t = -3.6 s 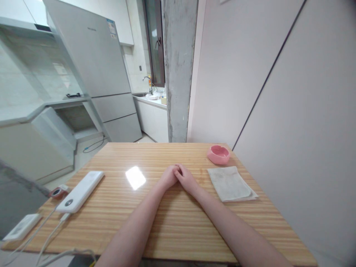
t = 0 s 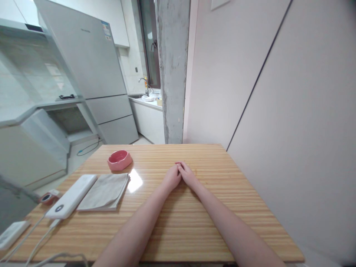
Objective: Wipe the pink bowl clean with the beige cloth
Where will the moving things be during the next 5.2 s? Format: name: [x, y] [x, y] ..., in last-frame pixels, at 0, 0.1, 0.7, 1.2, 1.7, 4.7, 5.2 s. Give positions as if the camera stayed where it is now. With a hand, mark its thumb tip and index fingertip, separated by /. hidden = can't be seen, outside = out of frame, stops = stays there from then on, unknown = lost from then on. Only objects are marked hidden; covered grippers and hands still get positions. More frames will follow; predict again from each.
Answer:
pink bowl: [120, 160] [120, 160] [121, 158] [167, 159] [176, 166] [169, 159] [171, 160]
beige cloth: [105, 191] [105, 191] [105, 191] [105, 191] [105, 191] [176, 165] [175, 169]
left hand: [181, 170]/[185, 169] [181, 171]/[185, 170] [131, 158]/[124, 157] [169, 168]/[168, 167] [180, 177]/[181, 174] [169, 162]/[166, 151] [171, 164]/[165, 151]
right hand: [179, 165]/[175, 164] [178, 166]/[175, 165] [186, 159]/[184, 156] [186, 159]/[185, 154] [182, 163]/[181, 157] [174, 171]/[170, 169] [173, 178]/[168, 169]

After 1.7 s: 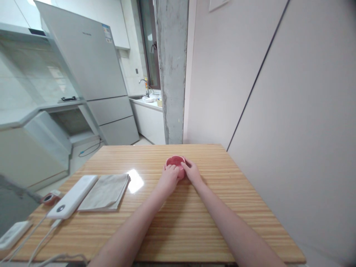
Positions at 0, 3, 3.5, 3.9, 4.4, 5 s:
pink bowl: [175, 165] [168, 158] [171, 160] [173, 159] [169, 157] [170, 158]
beige cloth: [106, 192] [175, 164] [175, 168] [180, 164] [177, 164] [177, 165]
left hand: [179, 177]/[180, 173] [169, 161]/[165, 150] [170, 164]/[165, 151] [175, 161]/[165, 153] stops
right hand: [181, 162]/[180, 157] [174, 171]/[169, 169] [173, 177]/[167, 169] [175, 170]/[172, 167] [172, 172]/[167, 169] [173, 171]/[169, 170]

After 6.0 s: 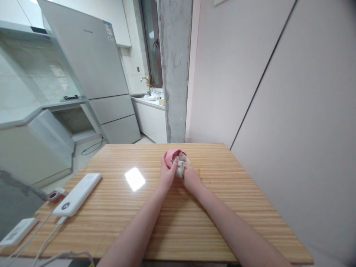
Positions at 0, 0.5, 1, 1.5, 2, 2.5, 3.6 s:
beige cloth: [182, 164] [183, 164] [180, 166] [179, 165] [179, 166] [179, 164] [204, 148]
left hand: [177, 160]/[167, 152] [179, 159]/[167, 151] [176, 158]/[166, 150] [172, 156]/[162, 149] [174, 157]/[166, 151] [173, 156]/[166, 152] [173, 159]/[173, 157]
right hand: [180, 173]/[173, 168] [179, 172]/[173, 167] [177, 175]/[171, 172] [176, 171]/[173, 173] [177, 173]/[172, 173] [176, 171]/[173, 173] [198, 159]/[196, 152]

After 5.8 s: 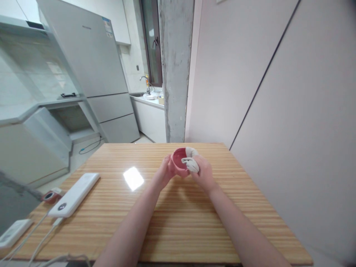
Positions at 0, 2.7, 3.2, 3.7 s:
pink bowl: [181, 162] [178, 164] [177, 164] [170, 161]
left hand: [175, 157]/[180, 154] [173, 155]/[179, 156] [172, 155]/[178, 155] [166, 156]/[167, 154]
right hand: [188, 166]/[187, 166] [185, 169]/[184, 168] [182, 170]/[179, 167] [184, 169]/[182, 155]

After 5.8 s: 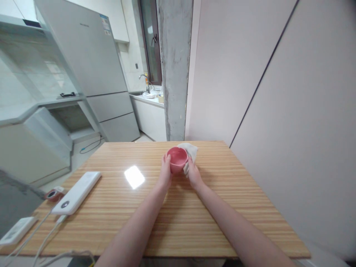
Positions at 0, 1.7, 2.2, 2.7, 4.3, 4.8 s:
pink bowl: [177, 159] [179, 161] [177, 161] [164, 154] [223, 153] [223, 153]
beige cloth: [190, 154] [191, 166] [191, 161] [178, 182] [177, 164] [178, 168]
left hand: [172, 155]/[171, 153] [175, 157]/[175, 155] [171, 157]/[171, 155] [159, 155]/[159, 151] [173, 157]/[179, 157] [156, 159]/[154, 157]
right hand: [191, 156]/[183, 156] [191, 156]/[186, 155] [187, 157]/[184, 155] [183, 162]/[184, 159] [176, 166]/[178, 157] [198, 159]/[200, 155]

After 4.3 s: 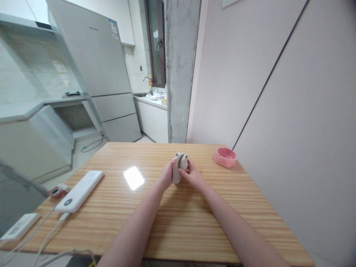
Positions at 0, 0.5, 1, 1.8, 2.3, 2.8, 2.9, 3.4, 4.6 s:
beige cloth: [180, 166] [180, 170] [180, 170] [180, 170] [181, 170] [177, 170] [175, 167] [174, 169] [242, 188]
left hand: [176, 159]/[182, 160] [158, 160]/[156, 158] [156, 163]/[154, 166] [157, 164]/[156, 168] [159, 165]/[153, 159] [153, 167]/[151, 158] [151, 161]/[149, 152] [191, 173]/[195, 168] [181, 167]/[180, 172]
right hand: [179, 168]/[181, 159] [200, 162]/[202, 158] [201, 172]/[203, 173] [204, 173]/[203, 175] [200, 165]/[202, 158] [191, 171]/[198, 162] [189, 172]/[196, 162] [195, 165]/[189, 161] [218, 174]/[221, 175]

